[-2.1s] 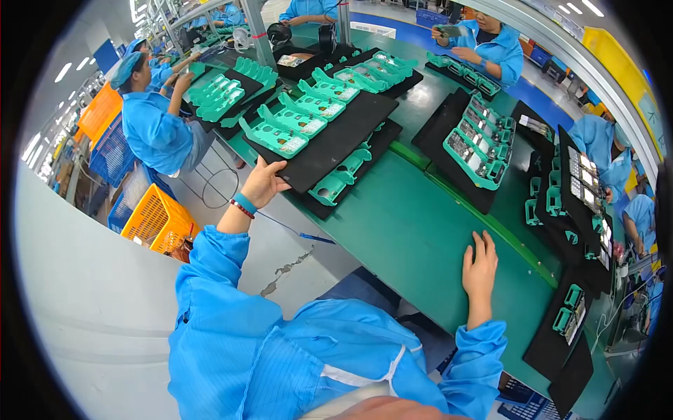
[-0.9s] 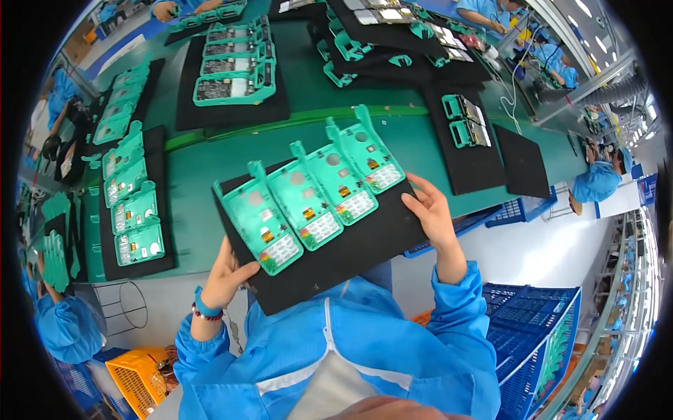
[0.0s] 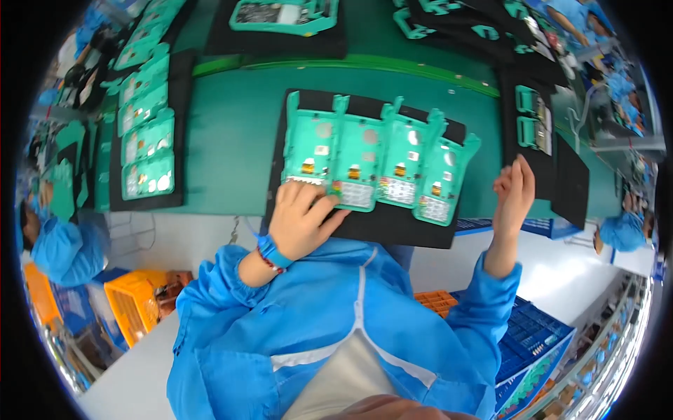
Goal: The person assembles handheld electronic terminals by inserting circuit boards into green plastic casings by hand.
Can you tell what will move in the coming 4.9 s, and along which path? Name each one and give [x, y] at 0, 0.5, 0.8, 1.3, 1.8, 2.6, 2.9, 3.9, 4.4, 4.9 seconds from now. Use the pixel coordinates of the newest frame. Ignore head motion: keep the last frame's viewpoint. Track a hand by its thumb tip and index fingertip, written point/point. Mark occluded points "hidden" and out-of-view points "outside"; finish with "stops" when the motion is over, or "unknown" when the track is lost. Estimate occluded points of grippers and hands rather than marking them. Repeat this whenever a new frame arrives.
circuit board with green bracket: [533, 134] [539, 141] [490, 177] [345, 194] [326, 221] [318, 225] [319, 226] [331, 222] [335, 223] [317, 227]
left hand: [340, 214]/[335, 202] [338, 215]/[334, 200] [335, 212]/[347, 193] [336, 207]/[343, 165] [339, 242]/[341, 188] [321, 234]/[322, 211] [322, 235]/[326, 214] [326, 237]/[326, 222] [330, 245]/[334, 234] [310, 214]/[315, 195]
right hand: [515, 165]/[512, 159] [540, 146]/[531, 158] [443, 186]/[448, 184] [394, 203]/[414, 163] [354, 218]/[352, 205] [347, 235]/[370, 168] [349, 235]/[369, 170] [334, 229]/[351, 214] [337, 235]/[359, 222] [350, 230]/[356, 173]

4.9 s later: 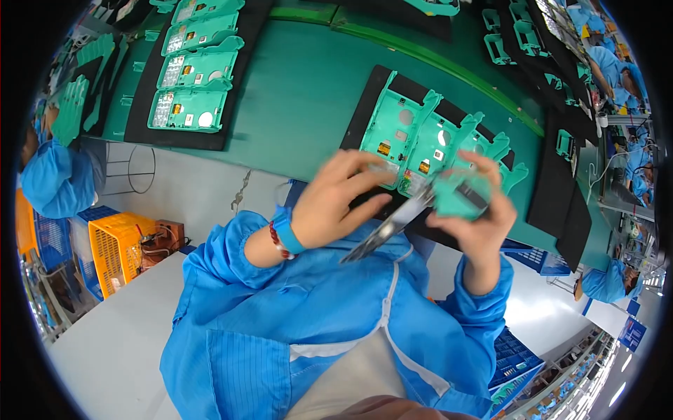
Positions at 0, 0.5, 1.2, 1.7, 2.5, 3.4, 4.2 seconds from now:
green terminal casing: [391, 136] [391, 136] [391, 144] [342, 132] [359, 180] [378, 124] [380, 124]
circuit board with green bracket: [415, 210] [403, 144] [391, 143] hidden hidden [380, 125] [380, 124]
circuit board with green bracket: [568, 147] [568, 147] [568, 147] [568, 147] [568, 147] [568, 147] [538, 181]
black foam tray: [553, 178] [553, 178] [553, 178] [553, 178] [553, 178] [553, 178] [525, 207]
left hand: [381, 194]/[393, 177] [352, 200]/[358, 193] [356, 203]/[383, 181] [267, 142]/[295, 119] [271, 168]/[306, 159] [332, 175]/[357, 158] [340, 178]/[354, 154]
right hand: [423, 220]/[449, 169] [418, 138]/[435, 108] [394, 103]/[418, 94] [397, 171]/[441, 118] [373, 201]/[413, 150] [547, 174]/[549, 169] [492, 222]/[499, 206]

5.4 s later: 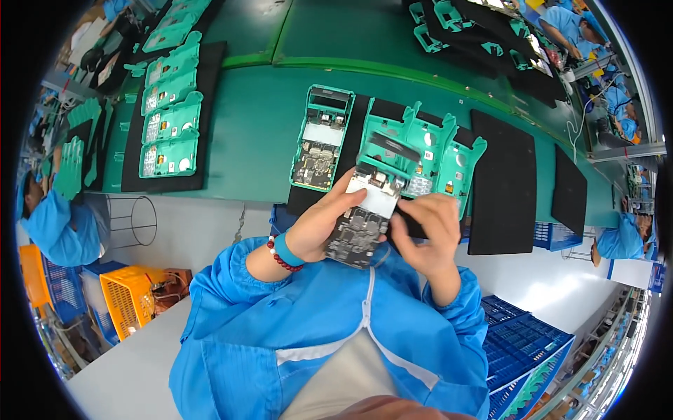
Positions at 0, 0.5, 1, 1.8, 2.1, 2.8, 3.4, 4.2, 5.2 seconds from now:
green terminal casing: [383, 136] [383, 136] [383, 136] [383, 136] [383, 136] [383, 136] [383, 136] [377, 161] [379, 159]
circuit board with green bracket: [370, 205] [381, 189] [371, 205] [377, 208] [370, 208] [377, 219] [409, 170] [377, 162] [379, 160]
left hand: [361, 194]/[374, 172] [365, 215]/[368, 165] [371, 238]/[375, 182] [373, 238]/[377, 184] [370, 239]/[358, 164] [377, 243]/[383, 191] [353, 221]/[362, 213] [354, 219]/[372, 202] [371, 222]/[385, 195]
right hand: [400, 218]/[406, 201] [400, 204]/[428, 166] [385, 216]/[395, 195] [393, 215]/[394, 203] [411, 217]/[404, 213] [380, 273]/[420, 185] [429, 168]/[444, 142] [372, 128]/[393, 98] [404, 199]/[400, 184]

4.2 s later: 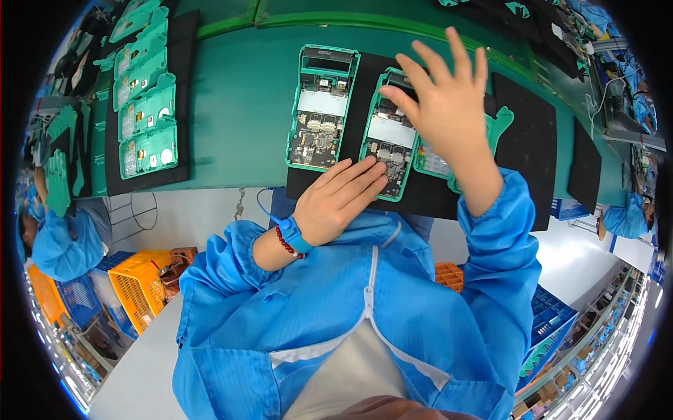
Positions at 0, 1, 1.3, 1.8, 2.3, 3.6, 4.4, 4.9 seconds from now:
green terminal casing: [390, 134] [394, 134] [389, 120] [361, 156] [353, 171] [390, 128] [385, 129] [385, 129]
circuit board with green bracket: [390, 134] [393, 133] [386, 116] hidden hidden [390, 128] [385, 129] [385, 129]
black foam tray: [525, 147] [525, 147] [525, 147] [525, 147] [525, 147] [572, 169] [592, 177] [592, 177]
left hand: [364, 196]/[383, 178] [383, 201]/[399, 173] [360, 174]/[371, 143] [261, 159]/[297, 141] [258, 173]/[292, 152] [355, 187]/[370, 169] [359, 196]/[368, 175] [350, 202]/[360, 182]
right hand: [382, 92]/[407, 57] [421, 174]/[417, 159] [415, 156]/[430, 128] [366, 182]/[412, 124] [365, 199]/[413, 135] [578, 237]/[571, 225] [557, 60]/[550, 62] [552, 46]/[550, 55]

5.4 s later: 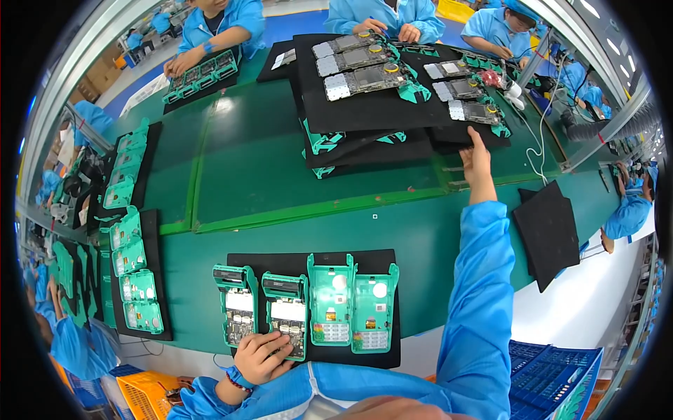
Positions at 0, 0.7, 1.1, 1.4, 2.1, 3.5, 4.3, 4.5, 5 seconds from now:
black foam tray: [457, 100] [479, 138] [490, 201] [490, 233] [490, 269] [490, 242] [488, 253] stops
circuit board with green bracket: [476, 112] [500, 160] [514, 245] [511, 290] [496, 329] [506, 298] [318, 376] [293, 381] [278, 393]
circuit board with green bracket: [460, 90] [482, 128] [500, 198] [507, 238] [498, 271] [506, 247] [506, 257] stops
circuit board with green bracket: [449, 69] [469, 101] [489, 159] [500, 194] [494, 229] [499, 208] stops
left hand: [290, 360]/[291, 347] [291, 354]/[292, 342] [291, 352]/[294, 341] [293, 352]/[295, 340] [238, 331]/[230, 316] [225, 346]/[211, 330] [332, 375]/[311, 319] [320, 375]/[306, 325] [315, 383]/[305, 338]
right hand: [468, 128]/[467, 136] [487, 175]/[484, 173] [500, 249]/[493, 241] [497, 286]/[491, 278] [492, 320]/[509, 322] [508, 303]/[505, 295] [319, 372]/[333, 367] [307, 389]/[315, 375] [336, 377]/[330, 370]

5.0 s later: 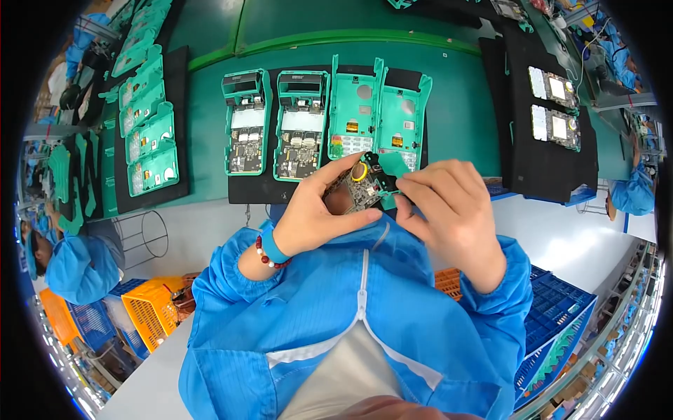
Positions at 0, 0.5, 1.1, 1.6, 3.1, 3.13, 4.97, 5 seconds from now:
circuit board with green bracket: [366, 186] [374, 197] [364, 201] [371, 196] [390, 195] [390, 194] [353, 130] [354, 130]
left hand: [372, 219]/[362, 161] [371, 224]/[366, 167] [353, 202]/[356, 184] [359, 206]/[359, 187] [370, 220]/[374, 204] [371, 221]/[374, 205] [336, 192]/[351, 171] [336, 193]/[353, 168]
right hand: [407, 202]/[409, 183] [412, 217]/[413, 207] [407, 218]/[407, 195] [373, 196]/[387, 173] [377, 212]/[394, 196] [377, 211]/[396, 195] [331, 118]/[356, 81] [324, 117]/[355, 85]

